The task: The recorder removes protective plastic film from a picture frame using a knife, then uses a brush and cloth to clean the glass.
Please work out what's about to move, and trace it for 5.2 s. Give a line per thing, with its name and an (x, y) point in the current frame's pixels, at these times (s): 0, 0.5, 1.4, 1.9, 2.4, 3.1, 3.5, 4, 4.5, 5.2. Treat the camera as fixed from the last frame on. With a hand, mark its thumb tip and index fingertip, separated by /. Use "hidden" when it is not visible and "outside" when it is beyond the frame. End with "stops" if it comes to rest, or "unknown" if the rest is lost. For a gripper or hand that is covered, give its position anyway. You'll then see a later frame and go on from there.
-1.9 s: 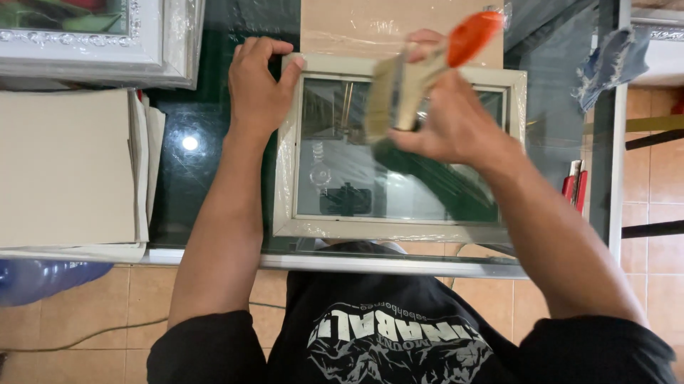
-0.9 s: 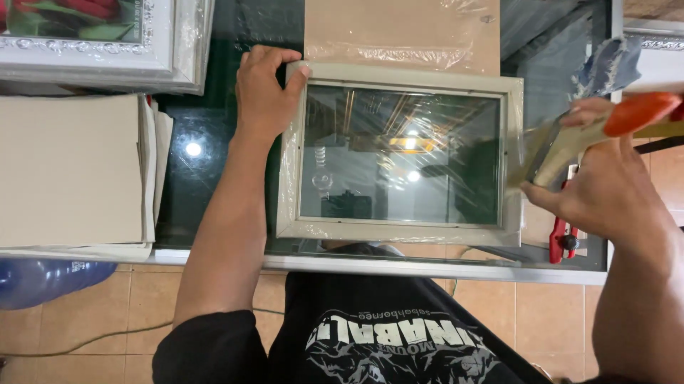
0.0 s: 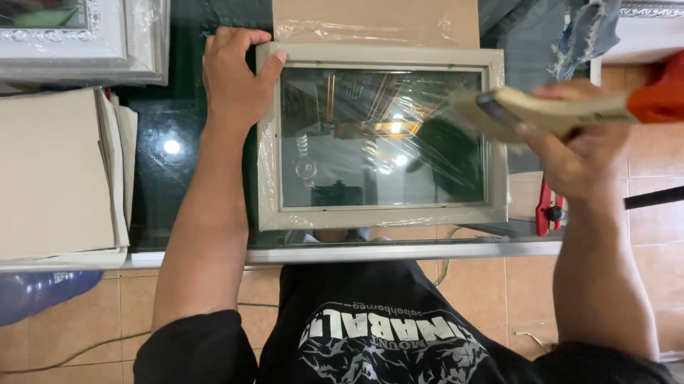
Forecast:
paintbrush with orange-tipped handle: (556, 110) (526, 179) (399, 190) (357, 176) (372, 189) (568, 59) (378, 88) (553, 55) (510, 107) (583, 161)
left hand: (280, 55)/(266, 40) (283, 57)/(266, 39) (281, 56)/(265, 38) (264, 44)/(263, 35) (252, 35)/(250, 23) (268, 50)/(270, 38) (270, 49)/(271, 27) (277, 57)/(261, 28) (277, 56)/(263, 37) (280, 57)/(268, 37)
right hand: (528, 127)/(538, 100) (506, 182)/(492, 164) (404, 208)/(383, 195) (357, 188)/(331, 172) (369, 208)/(340, 191) (541, 75)/(545, 40) (358, 102)/(364, 49) (518, 75)/(531, 33) (485, 119)/(487, 89) (545, 160)/(555, 123)

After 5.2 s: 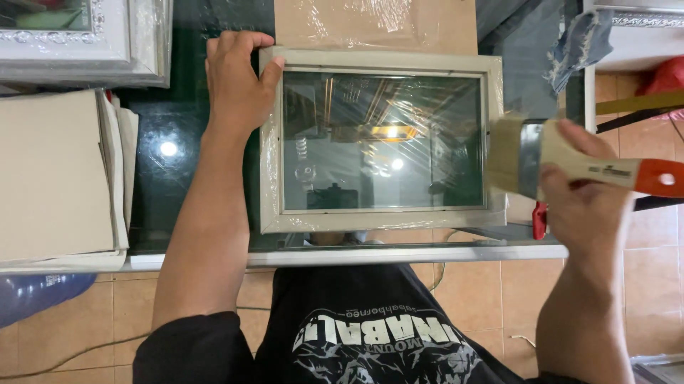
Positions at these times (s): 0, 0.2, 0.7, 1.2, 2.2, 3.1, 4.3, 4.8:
paintbrush with orange-tipped handle: (577, 165) (541, 121) (486, 144) (378, 109) (328, 92) (215, 26) (469, 158) (215, 193)
left hand: (279, 61)/(268, 41) (280, 60)/(269, 41) (278, 61)/(268, 42) (273, 52)/(270, 39) (328, 74)/(332, 55) (257, 42)/(252, 30) (478, 165)/(473, 158) (250, 183)/(229, 164)
right hand: (540, 164)/(550, 128) (521, 122)/(526, 87) (465, 159)/(450, 136) (372, 125)/(349, 103) (492, 54)/(503, 31) (503, 64)/(499, 50) (504, 68)/(498, 55) (500, 72)/(500, 55)

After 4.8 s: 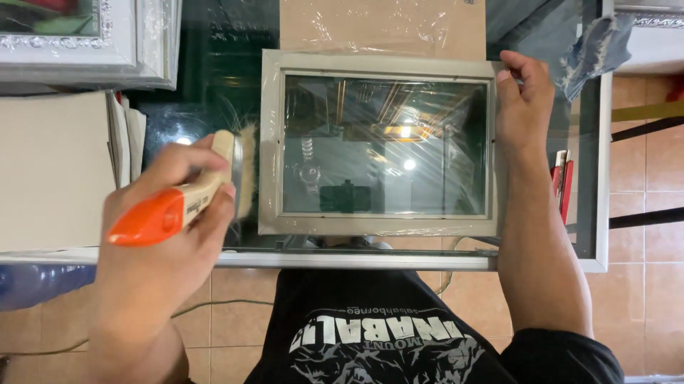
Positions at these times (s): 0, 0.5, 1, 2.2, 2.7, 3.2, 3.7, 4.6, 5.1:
paintbrush with orange-tipped handle: (203, 190) (374, 113) (302, 251) (405, 136) (414, 147) (336, 226) (468, 85) (574, 155) (324, 188)
left hand: (237, 182)/(218, 163) (300, 95)/(304, 70) (269, 64)/(267, 44) (283, 72)/(269, 43) (278, 62)/(268, 40) (278, 62)/(270, 41) (283, 67)/(270, 42) stops
right hand: (503, 74)/(504, 57) (373, 165)/(373, 139) (318, 260)/(275, 226) (390, 138)/(385, 105) (394, 156)/(396, 115) (334, 250)/(305, 225) (447, 92)/(443, 61) (533, 155)/(535, 125) (333, 192)/(286, 172)

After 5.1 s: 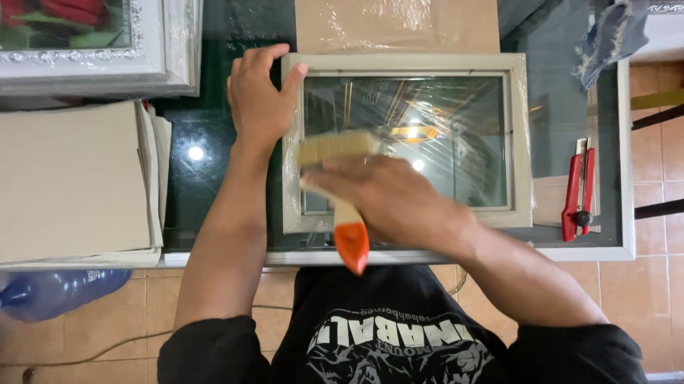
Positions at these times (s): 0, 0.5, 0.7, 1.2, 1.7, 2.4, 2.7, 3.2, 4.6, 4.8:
paintbrush with orange-tipped handle: (342, 192) (586, 160) (457, 138) (557, 119) (465, 78) (563, 188) (459, 112) (397, 158) (493, 126) (374, 109)
right hand: (350, 195)/(305, 177) (550, 165)/(554, 134) (425, 137)/(431, 103) (578, 109)/(586, 85) (462, 75)/(461, 51) (530, 201)/(502, 182) (448, 134)/(440, 109) (396, 173)/(377, 152) (439, 130)/(436, 92) (361, 120)/(355, 83)

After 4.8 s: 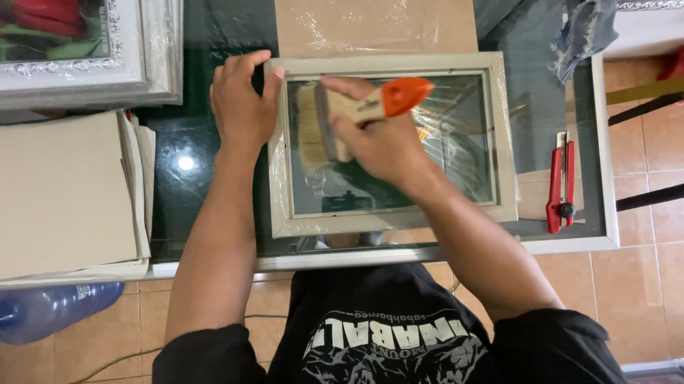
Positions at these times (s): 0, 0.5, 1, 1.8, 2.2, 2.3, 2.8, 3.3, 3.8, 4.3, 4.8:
paintbrush with orange-tipped handle: (353, 112) (394, 81) (607, 50) (538, 15) stops
blue denim rag: (586, 35) (586, 35) (586, 35) (599, 40) (550, 27) (545, 20) (395, 144) (385, 155) (447, 108) (363, 108) (307, 112)
left hand: (279, 72)/(267, 55) (278, 74)/(267, 57) (279, 72)/(269, 55) (275, 74)/(265, 58) (271, 69)/(257, 52) (266, 64)/(251, 45) (384, 149)/(389, 122) (385, 162)/(389, 138) (275, 85)/(264, 64) (284, 88)/(268, 60) (277, 83)/(267, 59)
right hand: (345, 124)/(336, 88) (367, 93)/(359, 59) (589, 50)/(591, 27) (619, 42)/(626, 33) (551, 26)/(561, 12) (552, 25)/(561, 5) (407, 145)/(409, 123) (398, 161)/(394, 137) (456, 114)/(454, 95) (379, 122)/(370, 102) (332, 118)/(315, 101)

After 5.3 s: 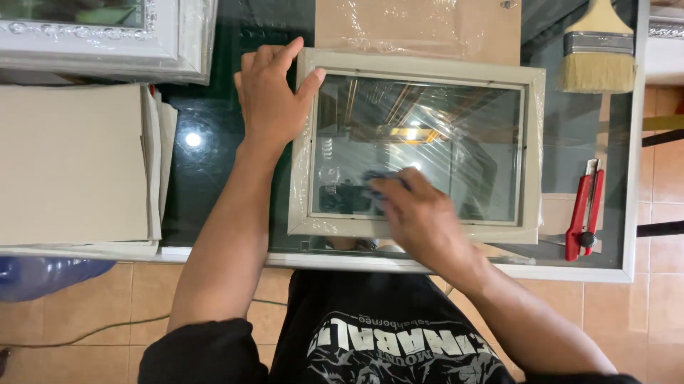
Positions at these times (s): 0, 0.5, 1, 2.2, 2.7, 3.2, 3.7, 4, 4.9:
blue denim rag: (379, 185) (353, 157) (488, 131) (425, 99) (490, 184) (351, 148) (387, 128) (448, 112) (400, 185)
right hand: (388, 203)/(376, 185) (368, 175)/(360, 155) (483, 138)/(487, 119) (432, 103)/(433, 87) (500, 192)/(491, 177) (360, 170)/(351, 153) (388, 161)/(382, 136) (458, 127)/(448, 103) (415, 202)/(391, 185)

